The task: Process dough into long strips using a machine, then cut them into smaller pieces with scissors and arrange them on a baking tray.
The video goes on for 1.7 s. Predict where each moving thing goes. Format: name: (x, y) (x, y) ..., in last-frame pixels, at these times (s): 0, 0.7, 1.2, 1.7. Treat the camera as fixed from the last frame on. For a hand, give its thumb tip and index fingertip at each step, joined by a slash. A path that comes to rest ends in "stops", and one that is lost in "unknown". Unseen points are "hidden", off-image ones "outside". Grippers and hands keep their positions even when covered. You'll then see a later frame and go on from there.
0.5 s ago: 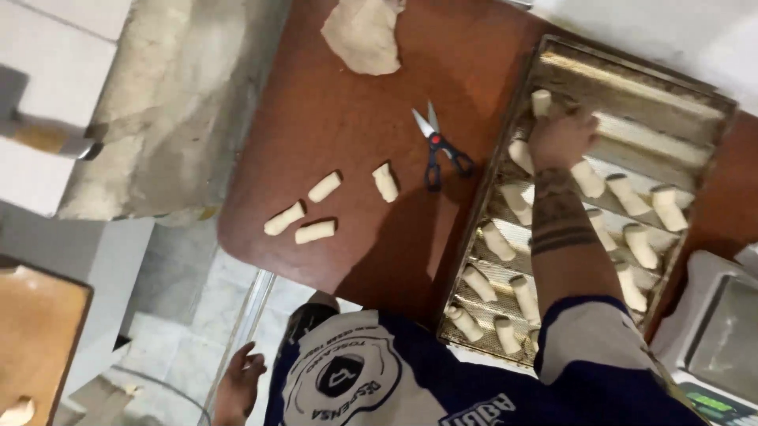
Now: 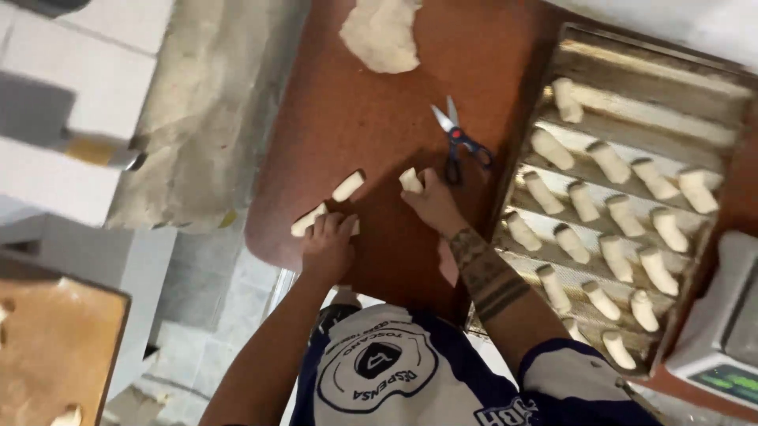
small dough piece: (411, 181) (598, 110) (635, 110) (635, 110)
small dough piece: (349, 226) (365, 252) (457, 213) (652, 121)
left hand: (347, 246)/(353, 218) (379, 260)/(374, 239) (472, 198)/(470, 195) (377, 260)/(374, 253)
right hand: (401, 194)/(417, 182) (595, 120)/(609, 113) (465, 215)/(471, 205) (662, 125)/(654, 135)

